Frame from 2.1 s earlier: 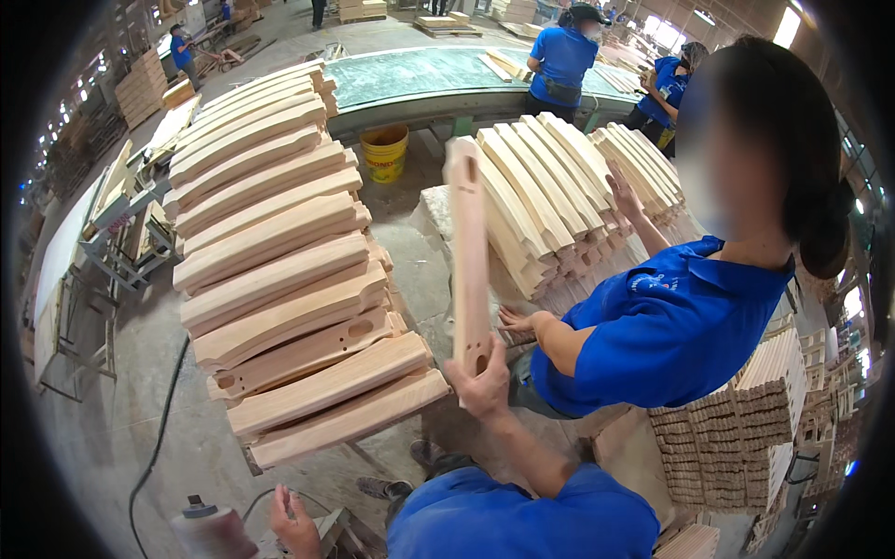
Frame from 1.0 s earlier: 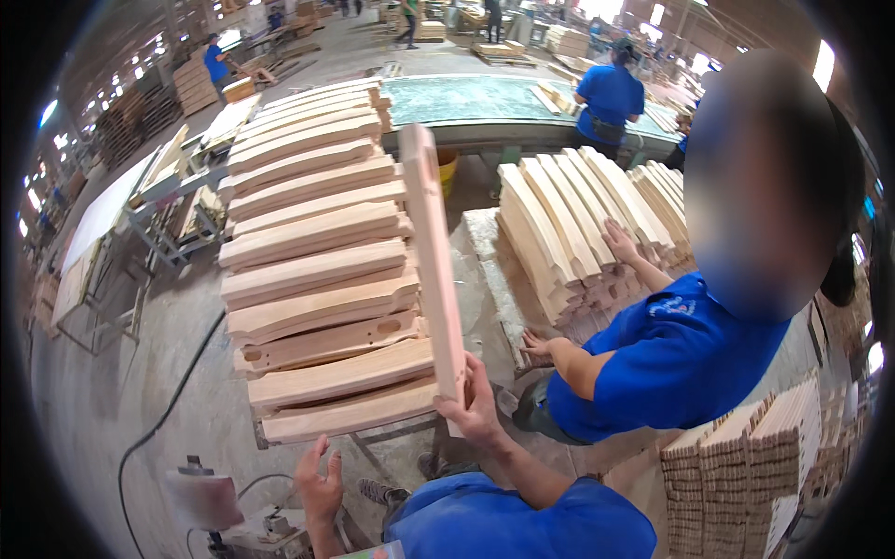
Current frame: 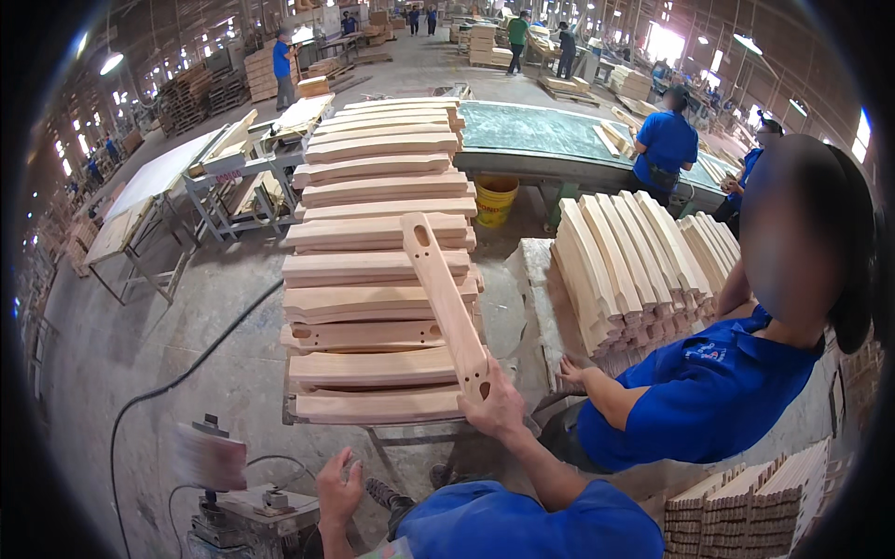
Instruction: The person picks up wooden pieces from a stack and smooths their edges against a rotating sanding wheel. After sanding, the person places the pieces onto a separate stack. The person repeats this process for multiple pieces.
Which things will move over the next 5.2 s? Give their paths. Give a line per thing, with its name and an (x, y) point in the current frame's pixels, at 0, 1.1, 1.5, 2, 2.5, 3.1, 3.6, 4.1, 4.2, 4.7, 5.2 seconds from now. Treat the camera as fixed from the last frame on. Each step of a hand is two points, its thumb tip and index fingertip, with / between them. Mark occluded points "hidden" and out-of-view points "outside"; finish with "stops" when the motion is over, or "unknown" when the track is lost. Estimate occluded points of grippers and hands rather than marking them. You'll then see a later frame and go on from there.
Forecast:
curved wooden piece with slots: (445, 305) (291, 461) (280, 482) (236, 435) (251, 464) (523, 305) (561, 325) (665, 294) (643, 288) (398, 358) (326, 442)
left hand: (358, 467)/(348, 452) (264, 456)/(279, 446) (269, 475)/(271, 484) (263, 447)/(231, 432) (238, 457)/(211, 445) (379, 413)/(362, 394) (411, 437)/(393, 400) (411, 437)/(395, 402) (408, 434)/(391, 403) (372, 404)/(381, 386) (303, 439)/(315, 427)
right hand: (464, 400)/(492, 356) (384, 496)/(365, 455) (372, 510)/(349, 477) (317, 478)/(313, 456) (332, 508)/(310, 464) (515, 418)/(547, 377) (536, 414)/(564, 387) (630, 332)/(637, 327) (604, 346)/(623, 330) (466, 450)/(472, 396) (415, 480)/(404, 437)

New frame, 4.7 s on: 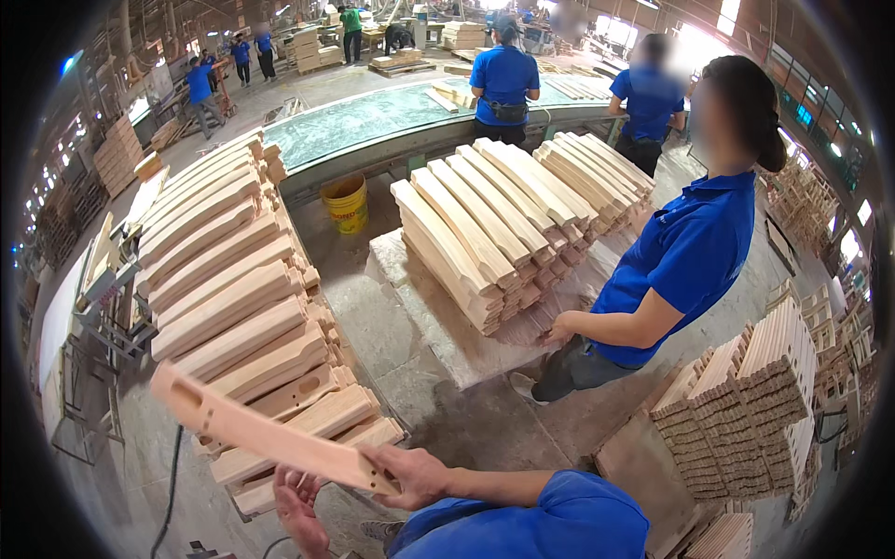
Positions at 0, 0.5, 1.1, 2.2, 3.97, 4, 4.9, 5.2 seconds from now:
curved wooden piece with slots: (273, 440) (262, 536) outside outside outside outside outside outside
left hand: (278, 490)/(282, 466) (254, 537)/(261, 520) outside outside outside outside outside outside
right hand: (381, 498)/(360, 445) (362, 536)/(326, 504) outside/(318, 542) outside outside/(318, 556) outside/(309, 548) outside outside

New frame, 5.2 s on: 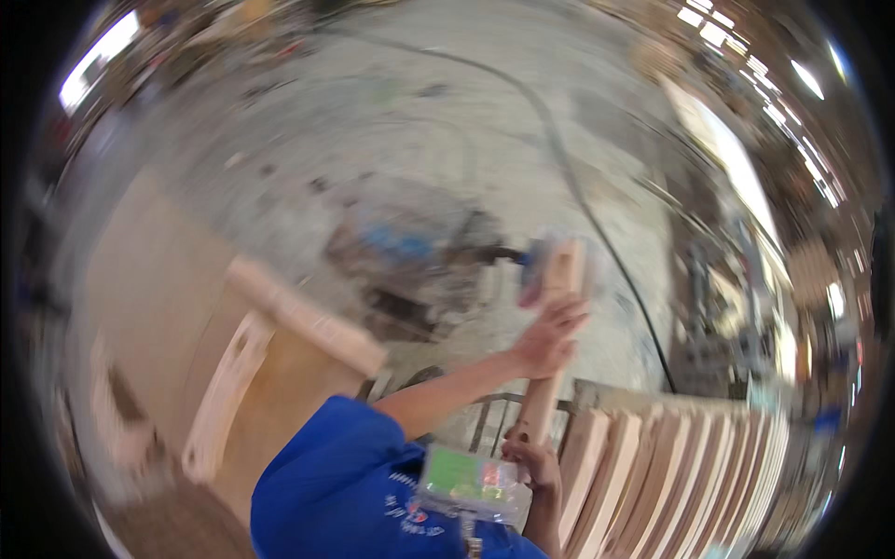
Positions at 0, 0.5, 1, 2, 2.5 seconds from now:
curved wooden piece with slots: (550, 347) (346, 438) (211, 404) (242, 405) (264, 405)
curved wooden piece with slots: (608, 482) (608, 482) (608, 482) (609, 519) (622, 475)
left hand: (572, 344)/(590, 314) (375, 429)/(397, 419) (232, 402)/(203, 369) (442, 388)/(456, 347) (555, 471)/(564, 436)
right hand: (512, 448)/(514, 428) (468, 486)/(441, 456) (504, 448)/(502, 430) (575, 520)/(600, 518) (565, 510)/(578, 495)

